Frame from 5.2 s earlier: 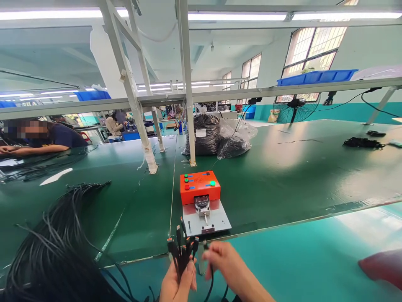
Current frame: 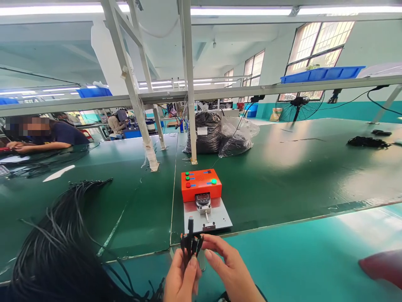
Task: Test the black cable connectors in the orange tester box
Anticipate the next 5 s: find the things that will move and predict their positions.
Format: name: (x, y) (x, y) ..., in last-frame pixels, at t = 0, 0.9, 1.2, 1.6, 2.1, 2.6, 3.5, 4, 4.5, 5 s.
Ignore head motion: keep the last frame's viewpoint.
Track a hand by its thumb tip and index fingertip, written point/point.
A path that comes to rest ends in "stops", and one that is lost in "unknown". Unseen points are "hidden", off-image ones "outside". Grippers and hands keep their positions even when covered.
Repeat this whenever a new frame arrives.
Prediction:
handful of black connector cables: (190, 249) (187, 246) (187, 245) (189, 247) (183, 246) (188, 247) (186, 249) (187, 248) (197, 256) (197, 252)
right hand: (203, 251)/(198, 239) (208, 230)/(209, 240) (207, 238)/(210, 247) (207, 254)/(204, 243) (211, 233)/(208, 241) (209, 227)/(205, 234) (209, 234)/(207, 247) (208, 229)/(206, 240) (205, 241)/(198, 246) (202, 245)/(197, 247)

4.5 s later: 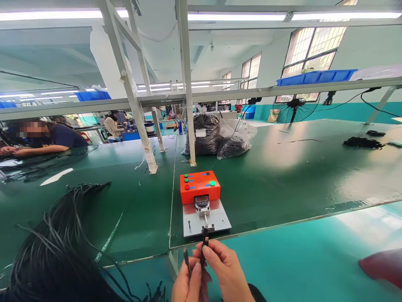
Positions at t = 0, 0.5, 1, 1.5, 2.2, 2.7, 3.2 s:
handful of black connector cables: (196, 258) (196, 254) (177, 253) (181, 254) (204, 255) (185, 256) hidden
left hand: (200, 258)/(204, 262) (202, 258)/(204, 261) (184, 253)/(189, 255) (186, 258)/(193, 259) (203, 259)/(205, 272) (195, 257)/(201, 266) unknown
right hand: (204, 243)/(198, 248) (201, 246)/(197, 249) (206, 230)/(204, 243) (206, 227)/(204, 239) (208, 245)/(202, 248) (209, 234)/(205, 244) (205, 246)/(203, 255)

